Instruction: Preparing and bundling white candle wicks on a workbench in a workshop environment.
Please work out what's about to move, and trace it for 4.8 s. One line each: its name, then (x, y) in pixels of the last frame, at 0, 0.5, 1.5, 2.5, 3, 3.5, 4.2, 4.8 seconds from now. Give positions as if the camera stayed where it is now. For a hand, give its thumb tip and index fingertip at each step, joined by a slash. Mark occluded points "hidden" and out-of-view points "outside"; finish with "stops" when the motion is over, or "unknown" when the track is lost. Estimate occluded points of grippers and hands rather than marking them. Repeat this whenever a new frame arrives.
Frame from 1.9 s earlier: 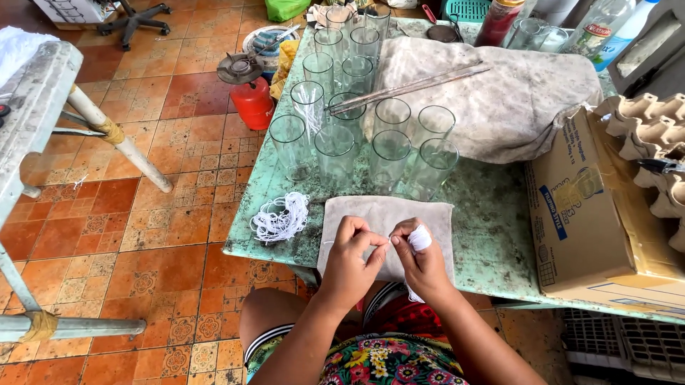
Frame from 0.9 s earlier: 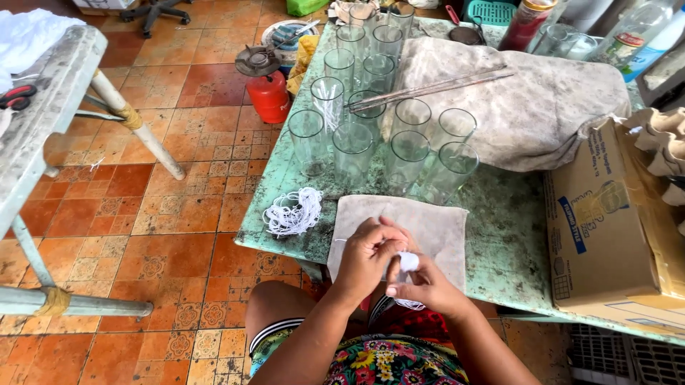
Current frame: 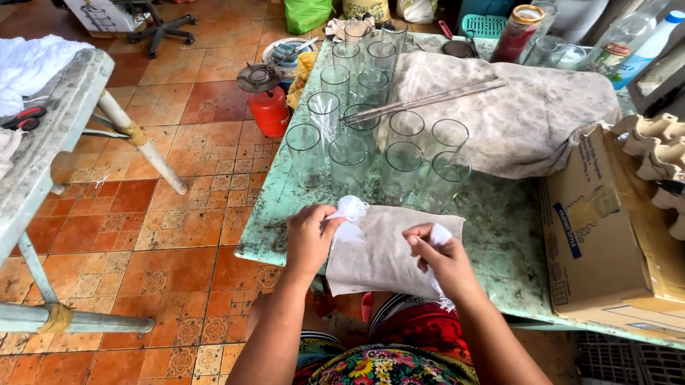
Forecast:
tangled clump of white wicks: (349, 214) (358, 235) (279, 220) (287, 222) stops
long looped bundle of white wicks: (438, 244) (457, 258) (494, 286) (462, 278) (481, 305) (483, 313) (505, 318) (536, 311)
left hand: (345, 218)/(335, 214) (346, 226)/(350, 214) (329, 211)/(328, 201) (404, 250)/(401, 255) (350, 226)/(349, 222) (399, 251)/(396, 250) (352, 257)/(351, 256) (355, 236)/(355, 234)
right hand: (412, 239)/(408, 234) (470, 225)/(468, 223) (484, 271)/(472, 263) (470, 249)/(467, 234) (504, 270)/(504, 259) (512, 275)/(508, 264) (547, 288)/(546, 281) (550, 283)/(548, 272)

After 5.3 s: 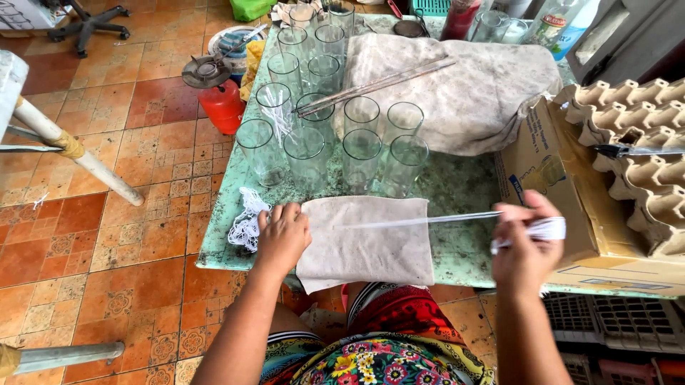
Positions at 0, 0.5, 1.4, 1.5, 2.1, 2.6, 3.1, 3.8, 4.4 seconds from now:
tangled clump of white wicks: (247, 221) (247, 221) (247, 221) (247, 221) (247, 221) (247, 221) (247, 221) (277, 203) (354, 230)
long looped bundle of white wicks: (535, 232) (423, 246) (392, 253) (387, 267) (413, 239) (417, 239) (389, 263) (462, 232) (414, 215)
left hand: (303, 233)/(302, 228) (384, 234)/(385, 226) (389, 245)/(389, 243) (394, 253)/(395, 249) (375, 237)/(375, 237) (376, 235)/(376, 237) (383, 236)/(385, 233) (273, 207)/(270, 205) (347, 220)/(353, 219)
right hand: (501, 216)/(524, 198) (382, 236)/(392, 214) (384, 236)/(378, 242) (379, 241)/(371, 245) (388, 233)/(386, 236) (385, 235)/(386, 238) (378, 285)/(380, 280) (432, 232)/(431, 222) (380, 215)/(382, 214)

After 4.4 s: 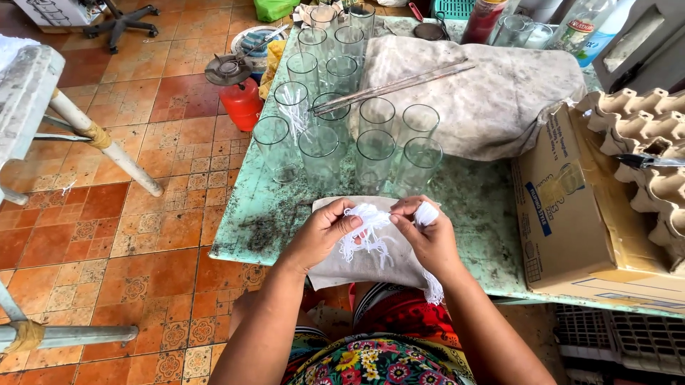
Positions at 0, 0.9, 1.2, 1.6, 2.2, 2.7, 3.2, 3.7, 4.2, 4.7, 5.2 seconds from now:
tangled clump of white wicks: (365, 228) (286, 216) (279, 225) stops
long looped bundle of white wicks: (426, 217) (470, 277) (467, 271) (465, 275) (494, 272) (505, 257) (424, 242) (392, 268) (412, 247) (413, 253) (396, 265)
left hand: (359, 219)/(365, 218) (288, 199)/(287, 197) (380, 249)/(377, 244) (384, 232)/(379, 233) (364, 219)/(360, 219) (294, 214)/(288, 217) (390, 238)/(390, 222) (392, 249)/(392, 245) (381, 232)/(379, 231) (387, 237)/(385, 238) (384, 232)/(385, 230)
right hand: (392, 215)/(394, 214) (472, 234)/(470, 235) (475, 223)/(471, 226) (475, 228)/(471, 231) (523, 228)/(520, 219) (504, 214)/(527, 200) (390, 235)/(397, 208) (386, 241)/(378, 242) (391, 234)/(388, 237) (392, 236)/(391, 236) (395, 249)/(400, 260)

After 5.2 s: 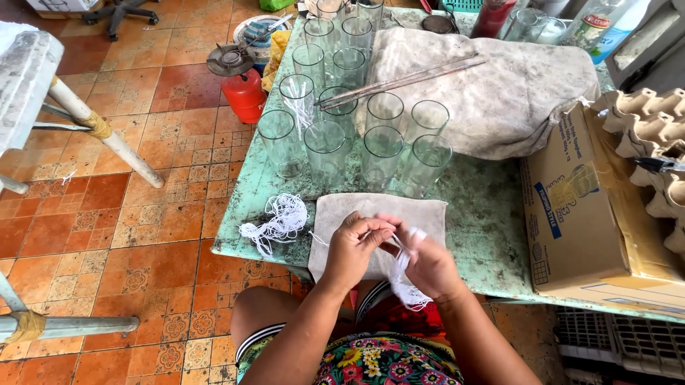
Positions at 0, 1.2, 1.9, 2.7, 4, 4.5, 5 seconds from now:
tangled clump of white wicks: (279, 220) (364, 227) (284, 207) (266, 215) stops
long looped bundle of white wicks: (402, 262) (425, 219) (467, 281) (464, 283) (416, 232) (402, 248) (410, 241)
left hand: (391, 228)/(392, 226) (355, 222)/(359, 213) (292, 201)/(291, 195) (362, 229)/(360, 229) (382, 230)/(381, 227) (376, 221)/(374, 220) (379, 225)/(377, 226)
right hand: (401, 246)/(406, 258) (408, 211)/(402, 216) (520, 246)/(512, 248) (513, 246)/(507, 246) (383, 229)/(383, 231) (381, 228)/(382, 230) (386, 228)/(390, 226)

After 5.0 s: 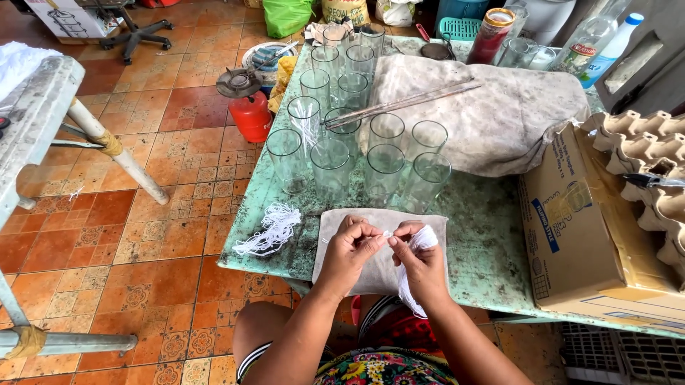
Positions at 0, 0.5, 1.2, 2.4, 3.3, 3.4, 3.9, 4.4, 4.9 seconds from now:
tangled clump of white wicks: (273, 229) (273, 229) (282, 219) (363, 234) (367, 227) (366, 228) (286, 216) (274, 216) (270, 226)
long looped bundle of white wicks: (414, 252) (402, 263) (506, 258) (427, 224) (421, 219) (426, 219) (462, 280) (471, 298) (477, 304)
left hand: (384, 237)/(382, 238) (386, 238)/(385, 239) (288, 230)/(276, 217) (361, 226)/(364, 219) (361, 223)/(362, 215) (359, 223)/(359, 215) (282, 210)/(279, 203) (266, 213)/(263, 206) (362, 242)/(364, 239)
right hand: (391, 240)/(394, 239) (416, 231)/(412, 245) (547, 222)/(590, 181) (397, 228)/(395, 220) (389, 222)/(391, 215) (393, 222)/(396, 212) (472, 245)/(474, 235) (513, 264)/(515, 256) (511, 268)/(509, 258)

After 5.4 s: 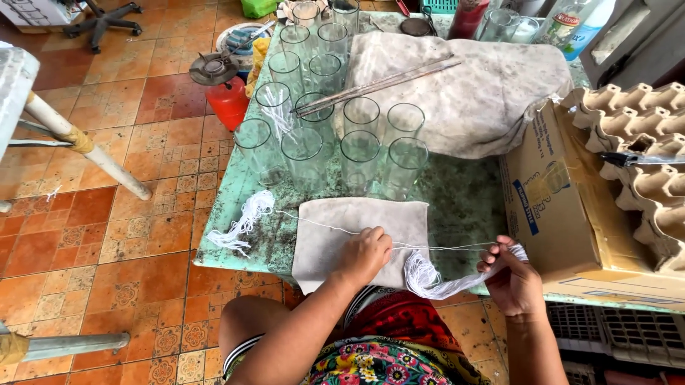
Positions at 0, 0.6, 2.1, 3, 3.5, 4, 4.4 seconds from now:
long looped bundle of white wicks: (460, 283) (457, 285) (402, 211) (376, 242) (377, 217) (385, 221) (365, 239)
left hand: (387, 250)/(384, 250) (322, 234)/(321, 238) (319, 212)/(330, 204) (365, 241)/(363, 234) (335, 221)/(333, 218) (341, 222)/(339, 223) (344, 223)/(346, 221)
right hand: (502, 247)/(501, 239) (505, 249)/(505, 242) (371, 223)/(371, 191) (369, 221)/(356, 224) (355, 221)/(353, 222) (352, 221)/(354, 216) (378, 212)/(377, 226)

